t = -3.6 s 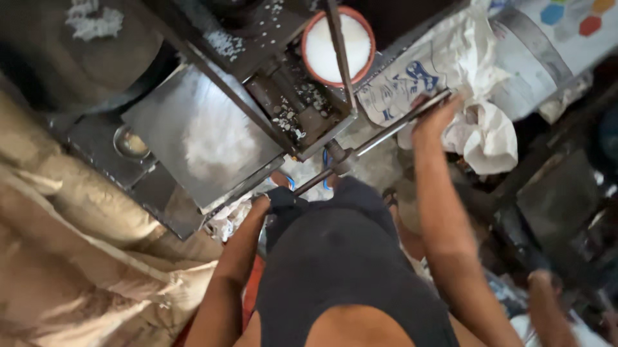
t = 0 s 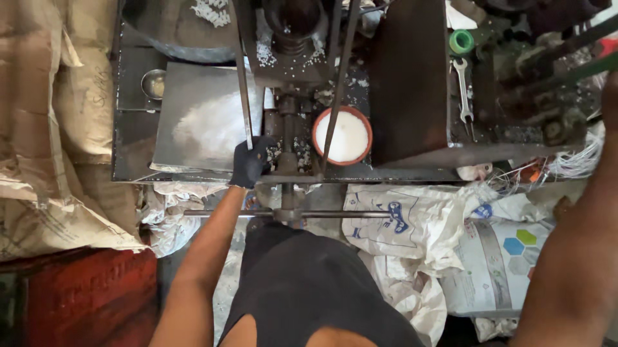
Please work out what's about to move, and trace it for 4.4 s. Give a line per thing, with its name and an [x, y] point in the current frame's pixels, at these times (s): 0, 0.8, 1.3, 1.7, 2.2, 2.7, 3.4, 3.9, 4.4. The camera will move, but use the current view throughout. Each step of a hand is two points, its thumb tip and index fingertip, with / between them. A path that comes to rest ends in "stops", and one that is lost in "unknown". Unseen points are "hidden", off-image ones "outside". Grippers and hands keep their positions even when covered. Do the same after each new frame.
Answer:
handful of white plastic granules: hidden hidden hidden hidden [358, 144] [377, 143] [364, 7] hidden hidden
left hand: [265, 139]/[272, 141] [268, 150]/[272, 152] [273, 148]/[278, 150] [279, 154]/[283, 154] [279, 155]/[284, 155] [279, 154]/[284, 155] [284, 157]/[287, 157] [283, 158]/[287, 158] [273, 150]/[278, 151]

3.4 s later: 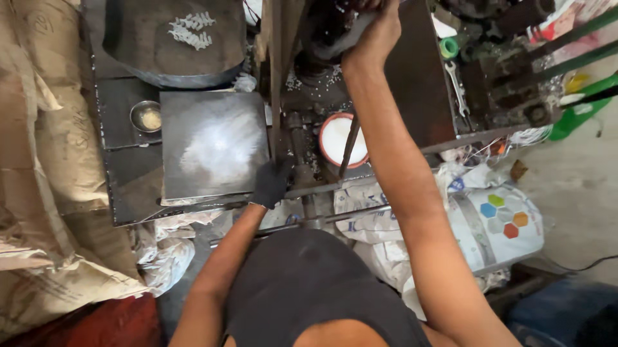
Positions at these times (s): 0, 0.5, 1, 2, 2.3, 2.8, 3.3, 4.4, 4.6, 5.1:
steel mold block with pins: hidden hidden hidden hidden hidden hidden hidden hidden [230, 117] [193, 149]
left hand: [291, 162]/[292, 161] [291, 163]/[293, 163] [279, 157]/[283, 158] [241, 234]/[235, 231] [248, 238]/[237, 232] [262, 236]/[258, 233] [200, 177]/[206, 178] [252, 113]/[246, 98] [229, 128]/[213, 107] [175, 166]/[163, 157]
right hand: outside/[375, 6] outside [366, 93]/[359, 97] [406, 178]/[400, 186] [417, 182]/[409, 190] [287, 246]/[285, 247] [208, 229]/[212, 226] [295, 118]/[294, 119] [306, 117]/[305, 119] [205, 176]/[216, 155]

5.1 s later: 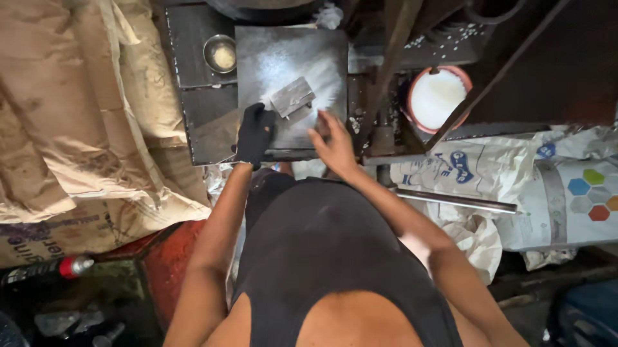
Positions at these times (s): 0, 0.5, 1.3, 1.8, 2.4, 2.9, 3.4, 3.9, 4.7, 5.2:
steel mold block with pins: [292, 97] [292, 97] [295, 87] [302, 94] [298, 106] [334, 91] [328, 107] [314, 112] [298, 100] [297, 101]
left hand: [274, 115]/[261, 104] [264, 151]/[264, 140] [360, 66]/[359, 50] [325, 70]/[319, 64] [300, 96]/[299, 81] [338, 127]/[335, 58] [332, 128]/[335, 83] [310, 138]/[316, 86] [287, 75]/[289, 79] [281, 85]/[280, 77]
right hand: [309, 131]/[321, 109] [286, 127]/[320, 92] [412, 115]/[415, 113] [408, 116]/[411, 114] [406, 117]/[409, 117] [409, 120]/[411, 117] [411, 119]/[413, 118] [412, 126]/[415, 122] [306, 108]/[302, 112] [318, 124]/[314, 129]

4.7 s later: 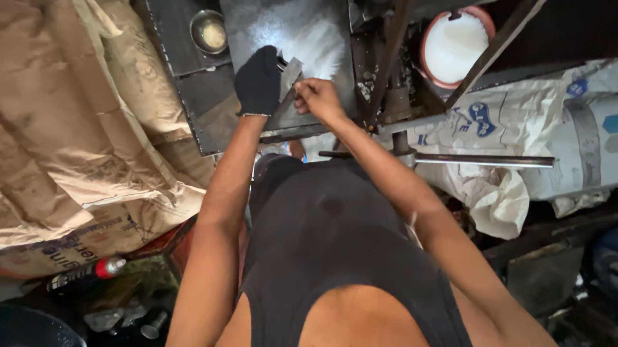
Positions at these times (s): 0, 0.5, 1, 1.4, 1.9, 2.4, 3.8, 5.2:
steel mold block with pins: [288, 77] [288, 78] [273, 78] [269, 83] [281, 79] [281, 79] [281, 69] hidden
white molded plastic piece: hidden [300, 94] outside outside outside stops
left hand: [271, 50]/[275, 54] [268, 62]/[266, 53] [278, 108]/[246, 76] [280, 94]/[254, 76] [311, 113]/[306, 112] [374, 31]/[372, 13] [285, 91]/[264, 62] [380, 22]/[374, 5]
right hand: [298, 84]/[295, 89] [313, 100]/[309, 106] [296, 17]/[290, 3] [278, 67]/[266, 58] [352, 112]/[353, 109] [417, 88]/[420, 94] [337, 107]/[333, 103] [414, 75]/[416, 91]

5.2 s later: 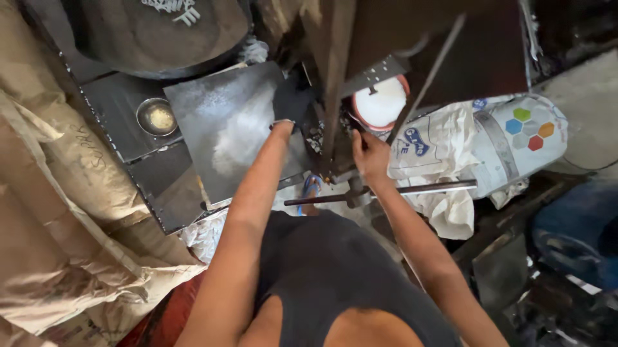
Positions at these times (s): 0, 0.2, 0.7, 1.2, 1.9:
steel T-bar vise handle: [357, 197] [357, 197] [352, 190] [345, 192] [341, 198]
left hand: [313, 90]/[303, 76] [298, 96]/[295, 85] [269, 164]/[271, 161] [295, 217]/[295, 207] [295, 228]/[286, 226]
right hand: [355, 132]/[361, 144] [362, 139]/[365, 143] [381, 175]/[382, 169] [413, 171]/[390, 165] [466, 139]/[441, 148]

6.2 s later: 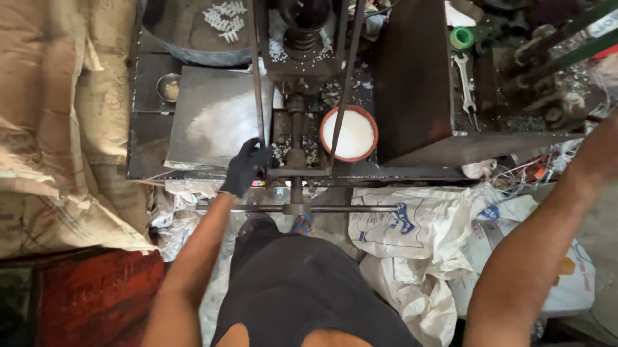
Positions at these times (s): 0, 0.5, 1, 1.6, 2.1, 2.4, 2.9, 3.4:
steel T-bar vise handle: [296, 208] [306, 212] [319, 215] [314, 209] [312, 216] [322, 220] stops
left hand: [268, 153]/[264, 148] [235, 212]/[230, 210] [247, 211]/[241, 210] [259, 200]/[263, 205] [230, 148]/[234, 149] [261, 136]/[262, 134] [289, 120]/[282, 106] [256, 121]/[236, 102]

